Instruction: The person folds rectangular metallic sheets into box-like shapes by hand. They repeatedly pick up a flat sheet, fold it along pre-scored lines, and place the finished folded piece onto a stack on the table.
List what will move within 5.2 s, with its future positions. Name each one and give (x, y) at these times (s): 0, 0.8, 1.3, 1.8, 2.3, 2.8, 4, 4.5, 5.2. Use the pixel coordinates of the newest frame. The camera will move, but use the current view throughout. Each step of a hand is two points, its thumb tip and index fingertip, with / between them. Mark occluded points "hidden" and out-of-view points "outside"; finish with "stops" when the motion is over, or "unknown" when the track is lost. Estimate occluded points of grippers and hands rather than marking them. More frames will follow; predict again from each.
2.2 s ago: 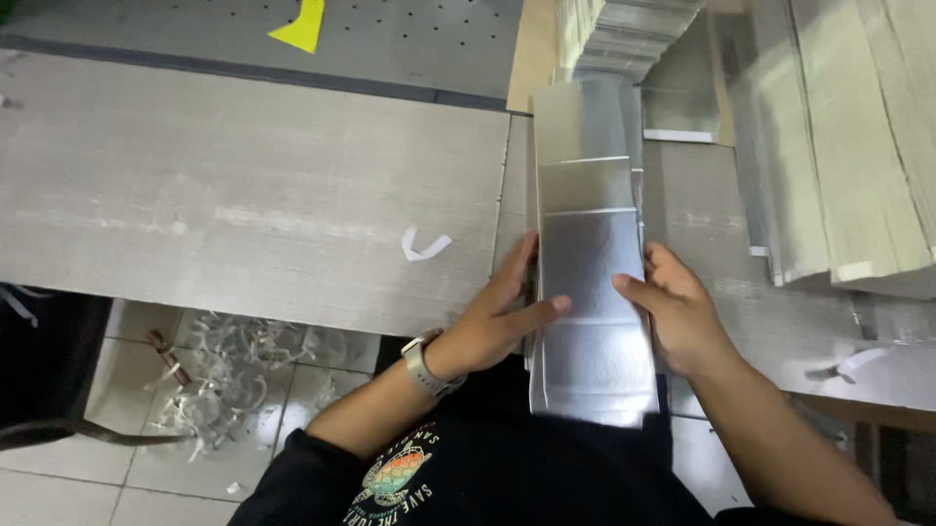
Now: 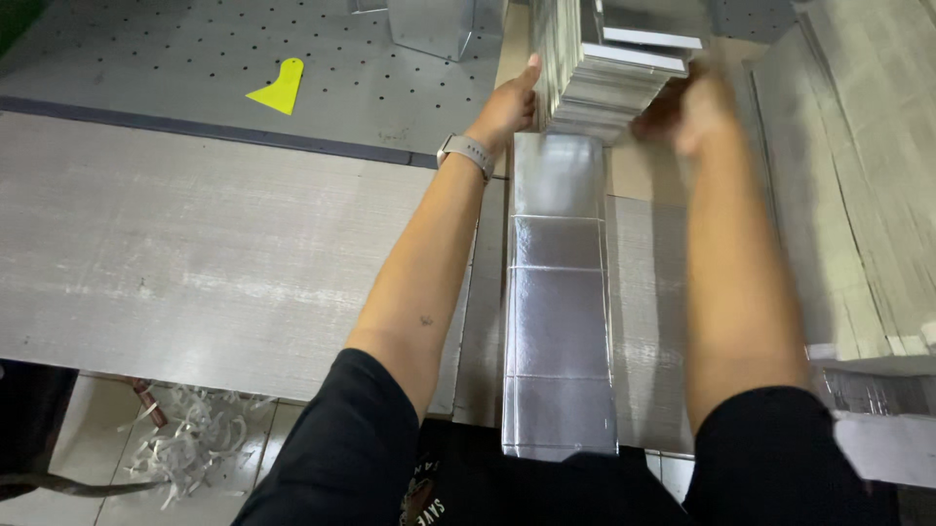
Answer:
small stack of silver sheets: (559, 292) (559, 292) (613, 345) (584, 324) (593, 289) (595, 275) stops
tall stack of flat box blanks: (607, 66) (698, 80) (740, 147) stops
scored silver box sheet: hidden hidden hidden hidden hidden (571, 261) (570, 274) (570, 261) (565, 325)
left hand: (541, 56)/(529, 90) (623, 75)/(615, 94) (641, 173)/(590, 143) (574, 289)/(525, 231) (535, 442)/(496, 295) (539, 416)/(550, 370) (532, 388)/(540, 367) (549, 358)/(515, 330) (515, 398)/(533, 353)
right hand: (695, 60)/(668, 69) (725, 119)/(710, 119) (713, 221)/(704, 225) (629, 270)/(621, 224) (584, 415)/(628, 302) (574, 421)/(577, 385) (601, 410)/(606, 395) (584, 348)/(621, 327) (588, 419)/(595, 356)

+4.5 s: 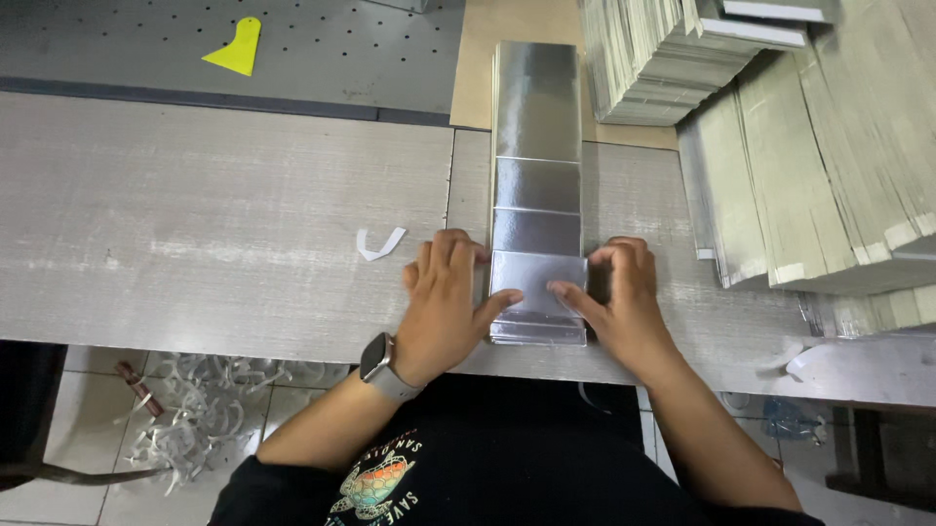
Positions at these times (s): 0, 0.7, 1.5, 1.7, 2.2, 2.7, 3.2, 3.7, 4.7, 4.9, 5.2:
scored silver box sheet: (537, 205) (535, 269) (551, 292) (541, 322) (550, 223) (561, 231) (436, 194) (409, 194) (598, 327) (560, 330) (553, 327)
left hand: (520, 302)/(486, 277) (489, 343)/(503, 297) (517, 351)/(524, 304) (486, 346)/(509, 295) (512, 295)/(486, 300) (504, 291)/(506, 267) (541, 274)/(578, 288) (558, 279)/(579, 291) (502, 428)/(530, 226) (520, 424)/(552, 233) (520, 426)/(550, 232)
right hand: (556, 292)/(593, 270) (564, 362)/(568, 299) (591, 366)/(589, 354) (554, 376)/(567, 343) (579, 307)/(574, 306) (605, 280)/(607, 262) (597, 306)/(596, 298) (594, 301)/(603, 301) (669, 439)/(681, 260) (594, 435)/(616, 303) (580, 417)/(596, 297)

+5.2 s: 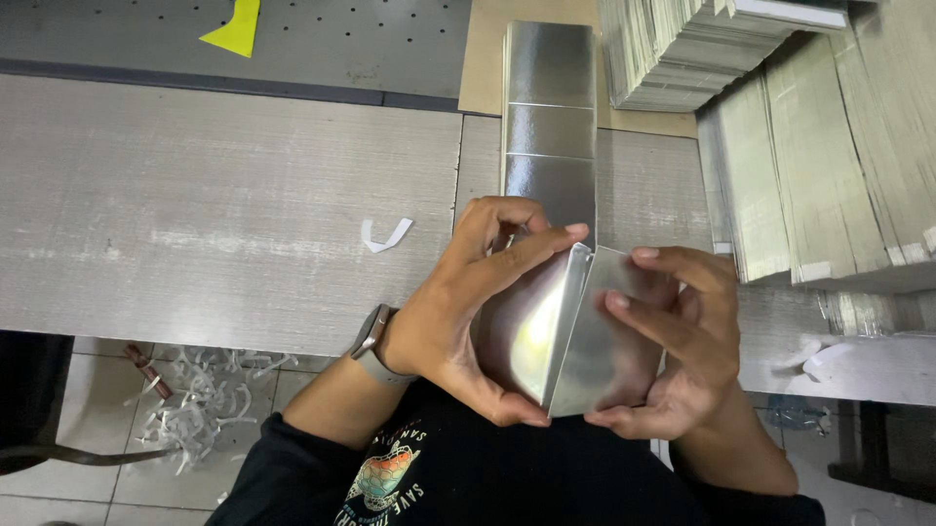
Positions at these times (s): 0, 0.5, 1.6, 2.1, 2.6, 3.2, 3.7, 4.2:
scored silver box sheet: (570, 330) (569, 328) (576, 286) (575, 288) hidden hidden hidden hidden
curled white paper strip: (385, 240) (385, 240) (385, 240) (385, 240) (471, 419) hidden hidden hidden
white tape backing strip: hidden hidden (681, 470) (620, 419) (620, 419) (620, 419) hidden hidden
left hand: (537, 435)/(571, 231) (539, 434)/(576, 236) (586, 379)/(551, 203) (431, 256)/(409, 187) (483, 425)/(509, 377) (496, 392)/(509, 361) (543, 339)/(537, 323) (543, 329)/(539, 318)
right hand: (596, 422)/(616, 297) (589, 414)/(610, 300) (564, 352)/(582, 335) (607, 169)/(593, 149) (600, 193)/(594, 163) (675, 423)/(668, 413) (564, 349)/(570, 322) (568, 332)/(573, 325)

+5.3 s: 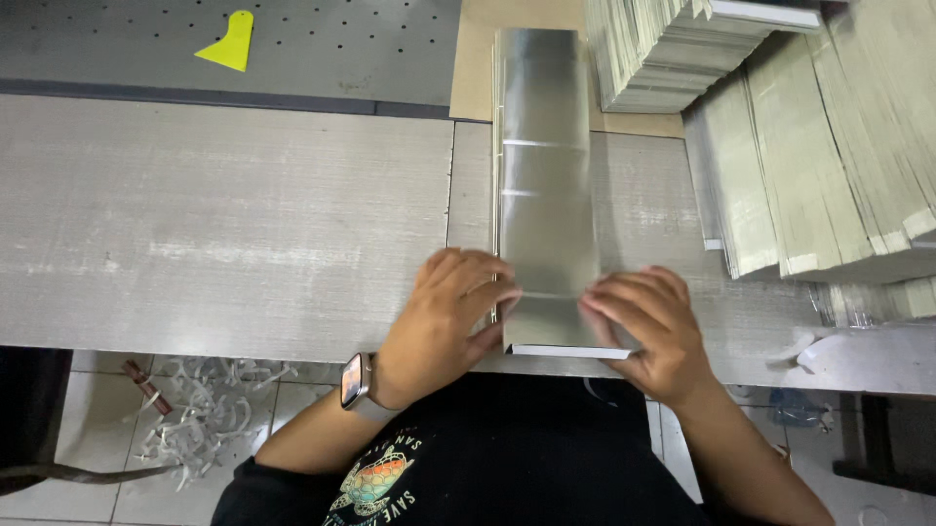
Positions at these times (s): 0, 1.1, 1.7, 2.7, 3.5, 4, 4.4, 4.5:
scored silver box sheet: (547, 202) (549, 262) (549, 235) (554, 217) (417, 197) (398, 189) (460, 213) (441, 246)
white tape backing strip: hidden hidden hidden hidden hidden hidden (733, 354) (679, 351)
left hand: (512, 328)/(516, 291) (496, 354)/(508, 294) (527, 294)/(494, 270) (530, 297)/(495, 309) (567, 292)/(580, 297) (560, 284)/(581, 296) (375, 225)/(363, 239) (250, 297)/(281, 272)
right hand: (586, 319)/(585, 304) (577, 324)/(584, 292) (569, 289)/(599, 275) (588, 299)/(576, 284) (597, 323)/(594, 314) (603, 303)/(606, 305) (770, 347)/(758, 342) (697, 356)/(679, 359)

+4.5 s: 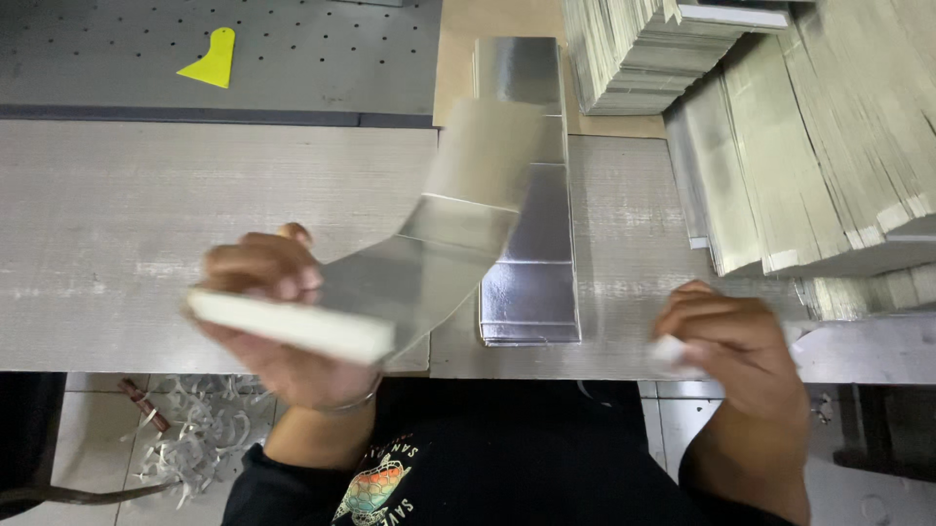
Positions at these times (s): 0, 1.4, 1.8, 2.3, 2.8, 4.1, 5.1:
scored silver box sheet: (424, 256) (544, 327) (547, 324) (544, 331) (547, 333) (543, 333) (639, 381)
left hand: (234, 314)/(264, 288) (516, 416)/(519, 232) (525, 441)/(515, 241) (510, 433)/(486, 254) (520, 433)/(486, 237) (528, 433)/(487, 224) (518, 318)/(533, 245)
right hand: (684, 355)/(667, 359) (579, 418)/(586, 313) (582, 413)/(594, 305) (602, 428)/(609, 328) (582, 426)/(587, 330) (566, 414)/(566, 328) (715, 350)/(740, 320)

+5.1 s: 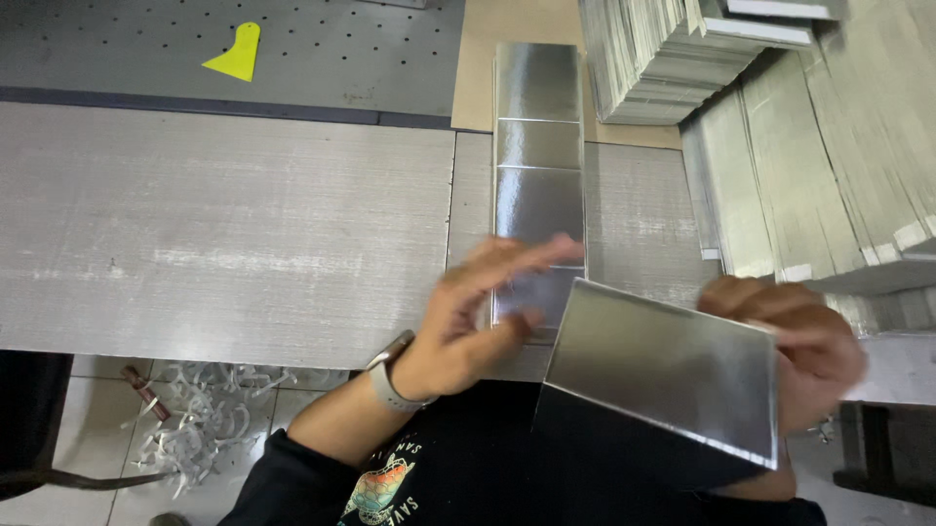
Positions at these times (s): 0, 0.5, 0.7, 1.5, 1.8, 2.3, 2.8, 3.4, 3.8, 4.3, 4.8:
scored silver box sheet: (655, 383) (587, 390) (583, 397) (548, 137) (458, 30) stops
scored silver box sheet: (538, 190) (538, 190) (538, 190) (538, 190) (538, 190) (546, 192) (543, 194) (546, 185) (544, 191) (546, 212) (546, 208)
left hand: (535, 317)/(554, 246) (528, 305)/(520, 338) (532, 307)/(516, 341) (476, 267)/(526, 276) (514, 285)/(542, 289) (548, 341)/(539, 301) (529, 345)/(524, 319) (537, 312)/(535, 298) (534, 320)/(518, 318) (518, 335)/(506, 321) (532, 319)/(502, 317)
right hand: (728, 358)/(754, 329) (637, 314)/(637, 313) (621, 326)/(632, 344) (668, 125)/(613, 156) (630, 102)/(612, 79) (555, 361)/(566, 314) (561, 342)/(564, 323) (561, 317)/(574, 298) (557, 346)/(566, 263) (578, 339)/(581, 321) (570, 342)/(605, 252)

